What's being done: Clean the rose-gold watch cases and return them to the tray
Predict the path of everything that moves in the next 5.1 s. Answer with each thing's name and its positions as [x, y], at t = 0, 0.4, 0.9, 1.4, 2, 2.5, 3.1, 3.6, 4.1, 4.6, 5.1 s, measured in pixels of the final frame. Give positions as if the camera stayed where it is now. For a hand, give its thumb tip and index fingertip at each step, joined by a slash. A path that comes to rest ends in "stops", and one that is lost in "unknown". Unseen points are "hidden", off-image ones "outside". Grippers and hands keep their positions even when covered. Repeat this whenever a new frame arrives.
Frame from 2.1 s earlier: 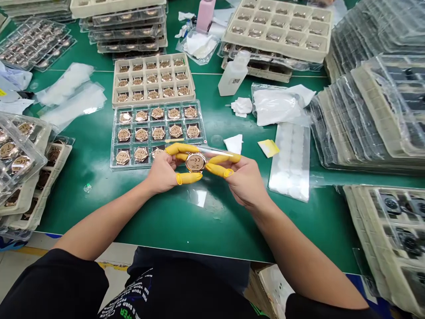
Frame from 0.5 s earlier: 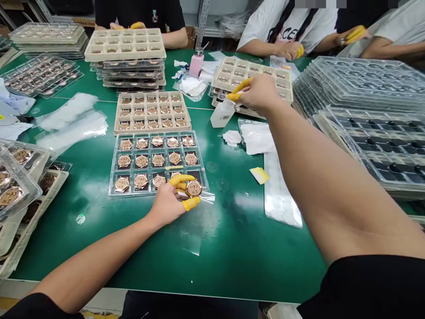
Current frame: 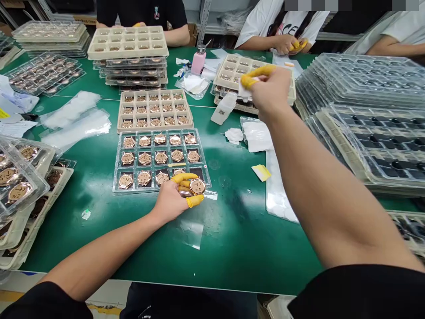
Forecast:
rose-gold watch case: [197, 186] [199, 189] [200, 187] [204, 195] [210, 206] [201, 189] stops
small white wiping cloth: [223, 137] [210, 186] [217, 183] hidden hidden [224, 178] stops
small clear protective film sheet: [209, 195] [208, 197] [208, 199] [209, 195] [210, 190] [201, 211] hidden hidden hidden [206, 217] [208, 214]
left hand: [205, 200]/[198, 178] [206, 204]/[203, 182] [205, 202]/[202, 182] [204, 203]/[207, 189] [209, 214]/[214, 201] [207, 203]/[203, 182] [206, 207]/[204, 183] stops

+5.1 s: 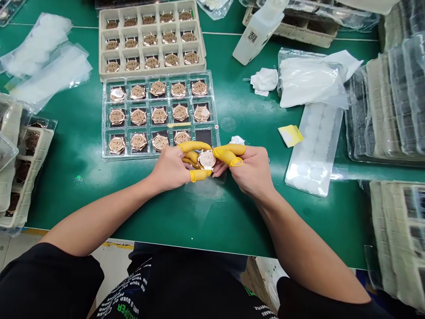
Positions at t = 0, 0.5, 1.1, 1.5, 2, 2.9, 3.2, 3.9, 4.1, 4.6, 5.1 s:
rose-gold watch case: [182, 138] [182, 138] [182, 138] [182, 138] [182, 138] [182, 138] [182, 138] [182, 138] [182, 138] [181, 139] [216, 151]
yellow and white pad: [290, 136] [292, 138] [293, 140] [275, 137] [290, 135] [236, 146] [212, 162] [251, 128] [271, 106] stops
long clear sheet of round films: hidden hidden hidden [290, 172] [273, 141] stops
small clear protective film sheet: [211, 184] [209, 178] [212, 173] [210, 172] [210, 176] [212, 177] [205, 184] [212, 180] [213, 181] [209, 182] [205, 182]
left hand: [209, 178]/[210, 151] [209, 175]/[209, 150] [209, 177]/[209, 149] [209, 175]/[207, 149] [209, 175]/[208, 149] [210, 176]/[209, 148] [209, 174]/[206, 147] [210, 175]/[211, 149] [212, 178]/[212, 150] [219, 191]/[215, 179] [216, 180]/[210, 151]
right hand: [210, 152]/[210, 157] [259, 132]/[261, 129] [290, 149]/[314, 149] [274, 143]/[276, 135] [262, 134]/[277, 132] [229, 151]/[225, 149] [219, 162]/[210, 166] [225, 147]/[232, 123] [216, 149]/[217, 135] [189, 140]/[189, 137] [201, 154]/[216, 133]

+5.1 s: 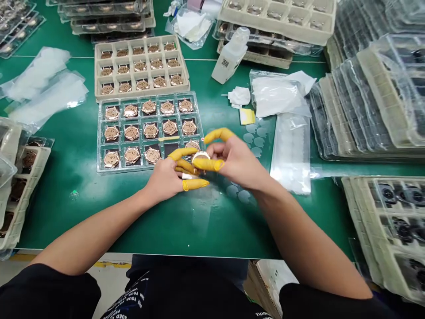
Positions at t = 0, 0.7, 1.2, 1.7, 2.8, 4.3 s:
rose-gold watch case: [201, 159] [198, 168] [192, 168] [195, 169] [195, 169] [198, 170]
small white wiping cloth: [219, 156] [219, 156] [191, 165] [193, 168] [193, 168] [218, 150]
small clear protective film sheet: [197, 189] [208, 180] [199, 196] [202, 196] [198, 195] [204, 189]
right hand: [190, 162]/[203, 144] [243, 154]/[248, 141] [203, 165]/[200, 165] [203, 163]/[198, 164] [199, 164]/[199, 163] [213, 165]/[214, 164]

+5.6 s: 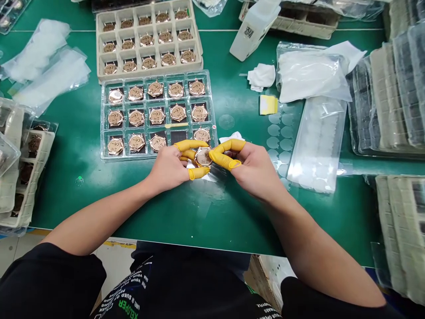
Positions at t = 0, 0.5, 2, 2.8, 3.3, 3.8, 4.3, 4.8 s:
rose-gold watch case: [204, 157] [204, 158] [205, 156] [205, 158] [209, 129] [193, 134] [179, 138] [179, 138]
rose-gold watch case: [157, 143] [157, 143] [157, 143] [157, 143] [157, 143] [175, 141] [204, 138] [203, 159]
small clear protective film sheet: [207, 178] [208, 180] [203, 191] [205, 188] [203, 199] [212, 188] [211, 184] [205, 189]
left hand: [208, 176]/[207, 146] [208, 176]/[208, 146] [209, 174]/[208, 145] [207, 175]/[210, 149] [219, 189]/[216, 171] [218, 193]/[217, 179] [216, 177]/[213, 152] [209, 174]/[207, 149]
right hand: [206, 157]/[211, 158] [205, 157]/[211, 157] [219, 137]/[212, 159] [205, 164]/[204, 144] [203, 126]/[211, 123] unknown

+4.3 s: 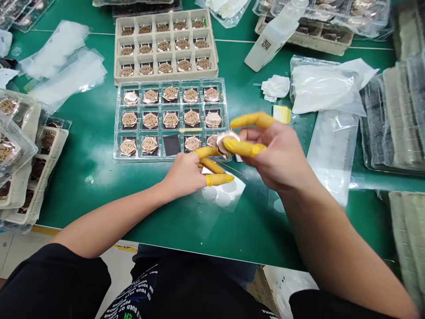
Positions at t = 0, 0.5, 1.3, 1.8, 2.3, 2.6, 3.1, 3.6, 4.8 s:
rose-gold watch case: [228, 144] [221, 164] stops
small white wiping cloth: [239, 157] [239, 157] [223, 167] [222, 169] [260, 144] stops
small clear protective film sheet: [224, 191] [218, 195] [221, 194] [221, 192] [228, 179] stops
left hand: [231, 183]/[226, 158] [223, 180]/[220, 154] stops
right hand: [214, 145]/[224, 129] [221, 166]/[228, 153] [222, 164]/[219, 162] [221, 164]/[217, 163] [251, 143]/[249, 137] [224, 158]/[227, 158] [249, 165]/[251, 163] [239, 152]/[234, 150] [258, 142]/[262, 137]

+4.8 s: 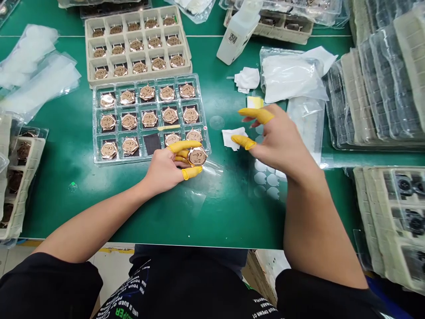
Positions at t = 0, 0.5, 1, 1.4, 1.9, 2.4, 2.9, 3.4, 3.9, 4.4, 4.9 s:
rose-gold watch case: [197, 157] [196, 155] [196, 154] [198, 160] [204, 170] [203, 166] [196, 154] stops
small white wiping cloth: [234, 137] [206, 152] [209, 140] [227, 127] stops
small clear protective film sheet: [207, 175] [205, 176] [206, 175] [210, 175] [216, 174] [216, 175] [202, 178] hidden hidden hidden hidden
left hand: [201, 174]/[200, 147] [204, 174]/[201, 147] [202, 171]/[198, 144] [201, 173]/[203, 149] [202, 178]/[211, 162] [204, 181]/[206, 155] [200, 172]/[198, 145] stops
right hand: [232, 135]/[237, 129] [200, 153]/[199, 154] [208, 139]/[207, 137] [207, 156]/[203, 143] [213, 157]/[213, 158] [218, 139]/[219, 144] [203, 156]/[203, 154] [198, 154]/[201, 155] stops

